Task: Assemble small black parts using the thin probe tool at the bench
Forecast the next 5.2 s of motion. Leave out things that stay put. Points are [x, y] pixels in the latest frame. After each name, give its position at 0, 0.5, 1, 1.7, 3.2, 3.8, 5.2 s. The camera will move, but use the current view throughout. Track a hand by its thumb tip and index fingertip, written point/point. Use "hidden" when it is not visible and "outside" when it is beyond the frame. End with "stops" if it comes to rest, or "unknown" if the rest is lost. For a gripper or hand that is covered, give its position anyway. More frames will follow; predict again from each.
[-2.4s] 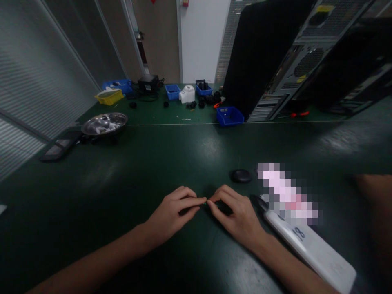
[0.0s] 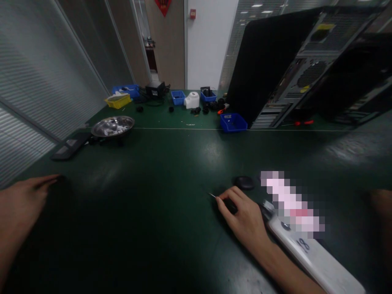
thin probe tool with black handle: [227, 203] [228, 204] [227, 207] [225, 209] [225, 211] [228, 207] [228, 207]

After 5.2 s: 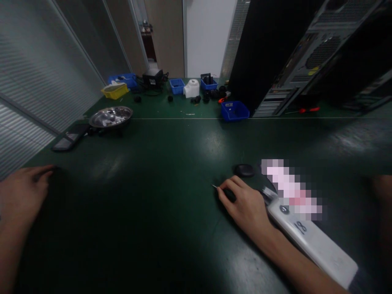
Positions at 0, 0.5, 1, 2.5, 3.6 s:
thin probe tool with black handle: [227, 193] [227, 193] [227, 194] [222, 199] [228, 192]
small black part with green circuit board: hidden hidden [96, 160] [201, 193] [201, 179]
right hand: [221, 188]/[221, 192] [221, 189]/[221, 192] [220, 189]/[220, 193] [214, 195]/[213, 198] [222, 188]/[223, 190]

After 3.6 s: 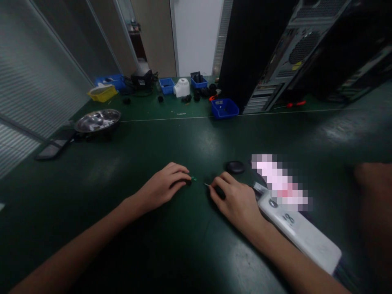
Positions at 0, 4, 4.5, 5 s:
small black part with green circuit board: [190, 180] [50, 175] [49, 175] [62, 171]
left hand: [185, 185]/[192, 182] [44, 181]/[49, 174] [44, 181]/[47, 175] [67, 171]/[68, 170]

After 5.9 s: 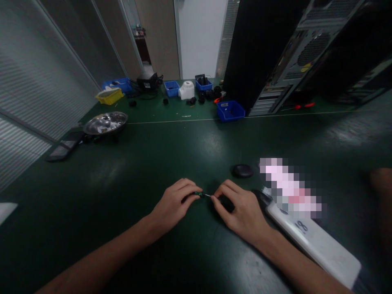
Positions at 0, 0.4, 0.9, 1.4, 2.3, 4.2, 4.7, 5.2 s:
small black part with green circuit board: [199, 194] [200, 196] [200, 196] [201, 199] hidden [49, 179] [90, 177] [133, 174]
left hand: [198, 197]/[205, 193] [199, 198]/[205, 196] [198, 198]/[205, 197] [199, 203]/[207, 202] [200, 204]/[215, 192] [43, 182]/[48, 180] unknown

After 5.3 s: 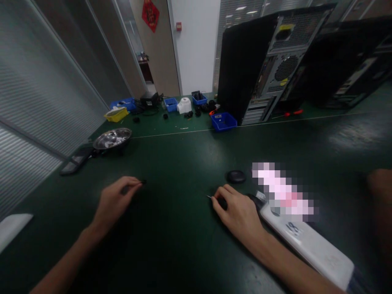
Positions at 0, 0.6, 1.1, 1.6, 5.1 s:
small black part with green circuit board: [142, 182] [195, 194] [197, 197] [199, 200] hidden
left hand: [136, 188]/[136, 185] [197, 197]/[200, 196] [194, 199]/[202, 199] [197, 202]/[204, 201] unknown

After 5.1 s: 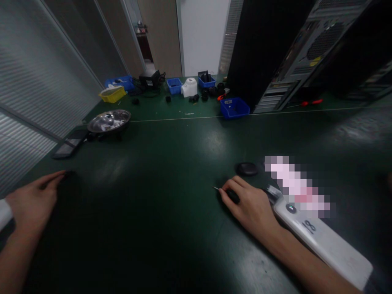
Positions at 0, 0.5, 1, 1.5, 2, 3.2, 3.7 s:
small black part with green circuit board: hidden [68, 174] [129, 182] [208, 191] [203, 192] [211, 196] hidden

